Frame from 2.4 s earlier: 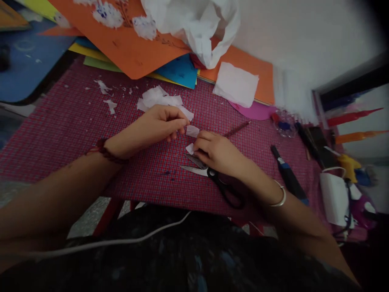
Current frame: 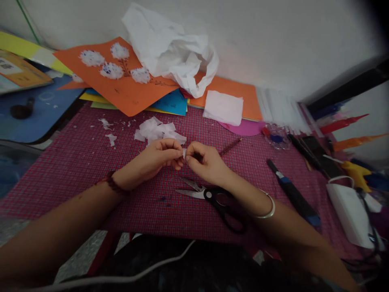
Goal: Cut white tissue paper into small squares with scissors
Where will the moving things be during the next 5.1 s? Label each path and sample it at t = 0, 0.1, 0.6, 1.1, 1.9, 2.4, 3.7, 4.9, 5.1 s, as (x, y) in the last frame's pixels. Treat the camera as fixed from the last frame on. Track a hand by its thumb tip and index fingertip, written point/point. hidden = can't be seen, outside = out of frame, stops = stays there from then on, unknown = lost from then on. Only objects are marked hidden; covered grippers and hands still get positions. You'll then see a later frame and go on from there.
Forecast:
black-handled scissors: (215, 198) (215, 198) (215, 198) (215, 198) (215, 198) (215, 198) (215, 198) (215, 201) (228, 205)
white tissue sheet: (224, 108) (224, 108) (224, 108) (224, 108) (224, 108) (224, 108) (231, 106) (205, 169) (198, 186)
small white tissue square: (184, 153) (184, 153) (184, 156) (183, 156) (183, 147) (149, 122) hidden hidden hidden
left hand: (185, 156)/(182, 156) (185, 156)/(182, 156) (185, 159)/(182, 159) (185, 160)/(181, 160) (174, 149)/(171, 152) (149, 124)/(143, 135) (222, 120)/(227, 112) unknown
right hand: (186, 159)/(190, 162) (187, 159)/(190, 163) (187, 160)/(190, 165) (186, 163)/(188, 167) (191, 147)/(194, 153) (197, 158)/(194, 162) (248, 215)/(238, 207) (226, 214)/(217, 198) (236, 223)/(227, 200)

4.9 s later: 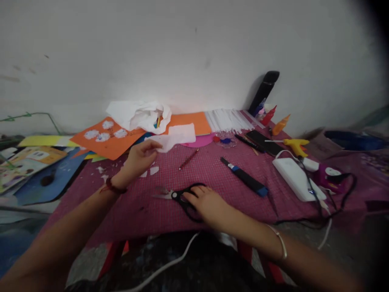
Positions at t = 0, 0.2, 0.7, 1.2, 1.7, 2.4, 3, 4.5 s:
black-handled scissors: (181, 197) (190, 197) (219, 199) (208, 229) (223, 249) (215, 248) stops
white tissue sheet: (165, 175) (159, 187) (149, 206) (149, 206) (154, 206) (169, 220) (173, 216) (177, 225)
right hand: (191, 205)/(183, 195) (198, 209)/(190, 194) (220, 208)/(211, 191) (214, 247)/(203, 221) (236, 274)/(216, 240) (237, 275)/(213, 241) (223, 271)/(210, 240) (226, 273)/(210, 242)

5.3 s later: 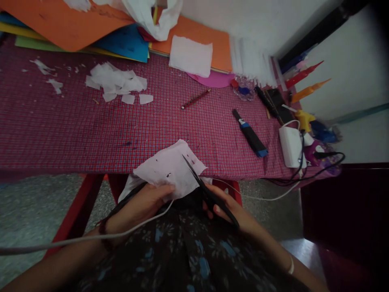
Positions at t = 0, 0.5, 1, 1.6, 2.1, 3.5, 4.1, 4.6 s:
black-handled scissors: (207, 193) (207, 192) (202, 187) (202, 183) (210, 190) stops
white tissue sheet: (171, 170) (172, 171) (173, 173) (174, 175) (155, 170) (165, 167) (165, 169) (162, 169)
right hand: (213, 208)/(198, 187) (216, 207)/(198, 190) (208, 199)/(193, 186) (211, 192)/(195, 188) (225, 206)/(203, 191) (218, 213)/(200, 194) (220, 211)/(202, 198) (224, 209)/(207, 200)

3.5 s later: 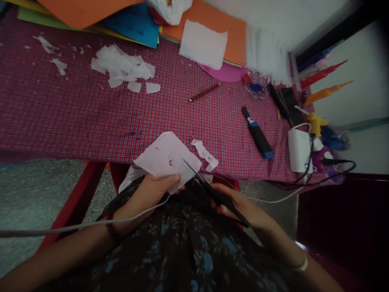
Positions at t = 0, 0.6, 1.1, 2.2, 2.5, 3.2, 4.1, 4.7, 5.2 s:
black-handled scissors: (211, 191) (211, 192) (211, 189) (201, 184) (201, 183) (197, 177) (206, 181) (210, 191) (212, 192)
white tissue sheet: (168, 161) (167, 163) (165, 162) (170, 170) (171, 176) (171, 175) (145, 148) (156, 158) (158, 157)
left hand: (183, 176)/(182, 175) (179, 172)/(178, 161) (177, 173)/(174, 155) (165, 166)/(171, 164) (171, 172)/(177, 169) (174, 179)/(179, 174) (149, 157)/(153, 157) (170, 175)/(172, 173) (176, 176)/(176, 171)
right hand: (219, 211)/(201, 190) (221, 209)/(203, 194) (226, 207)/(208, 197) (206, 200)/(197, 191) (209, 199)/(195, 191) (200, 188)/(193, 185) (221, 201)/(200, 186) (226, 207)/(202, 194) (222, 212)/(202, 191)

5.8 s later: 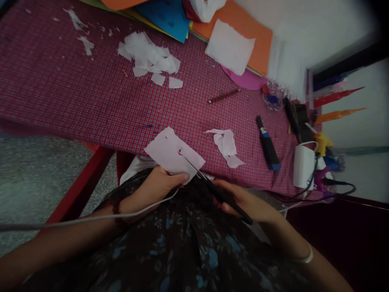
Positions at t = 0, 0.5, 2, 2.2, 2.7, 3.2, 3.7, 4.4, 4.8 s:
black-handled scissors: (214, 189) (213, 186) (208, 183) (208, 184) (203, 179) (209, 176) (214, 183) (203, 181) (202, 182)
white tissue sheet: (174, 155) (174, 154) (180, 161) (181, 162) (181, 164) (177, 166) (149, 136) (162, 144) (164, 145)
left hand: (192, 175)/(191, 170) (187, 165)/(187, 167) (177, 160)/(183, 171) (178, 160)/(181, 173) (181, 165)/(182, 183) (187, 173)/(189, 170) (158, 141)/(157, 130) (170, 152)/(168, 136) (172, 155)/(171, 135)
right hand: (219, 209)/(205, 190) (218, 205)/(208, 194) (215, 203)/(206, 194) (220, 202)/(204, 195) (210, 195)/(199, 188) (230, 184)/(203, 179) (229, 211)/(203, 183) (211, 204)/(194, 184) (211, 208)/(192, 183)

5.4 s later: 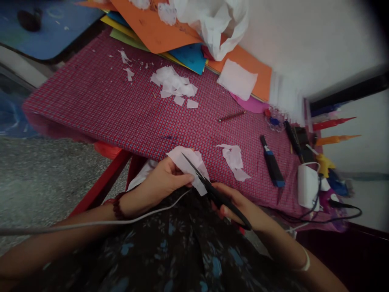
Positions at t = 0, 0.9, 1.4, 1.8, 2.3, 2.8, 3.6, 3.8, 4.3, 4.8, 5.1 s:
black-handled scissors: (213, 192) (206, 185) (206, 174) (213, 153) (211, 124) (226, 130) (203, 114) (202, 112) (201, 109) (195, 101) (199, 100)
white tissue sheet: (189, 166) (186, 164) (180, 156) (167, 123) (177, 85) (176, 89) (173, 93) (172, 92) (172, 73) (174, 81) (169, 79)
short white tissue strip: hidden hidden (196, 162) (191, 130) (186, 105) (206, 93) (204, 90) stops
left hand: (199, 177)/(198, 156) (185, 164)/(189, 167) (188, 163)/(191, 158) (176, 121)/(173, 123) (187, 84)/(181, 88) (184, 89)/(179, 93) (180, 95)/(178, 98) (180, 92)/(177, 96) (172, 79)/(168, 82) (176, 87)/(172, 91) (169, 85)/(167, 84)
right hand: (221, 211)/(202, 194) (219, 206)/(199, 190) (215, 192)/(199, 181) (231, 173)/(203, 152) (221, 137)/(202, 125) (239, 140)/(221, 138) (207, 122)/(195, 118) (203, 117)/(196, 113) (207, 116)/(195, 118) (197, 107)/(193, 118) (203, 105)/(195, 115)

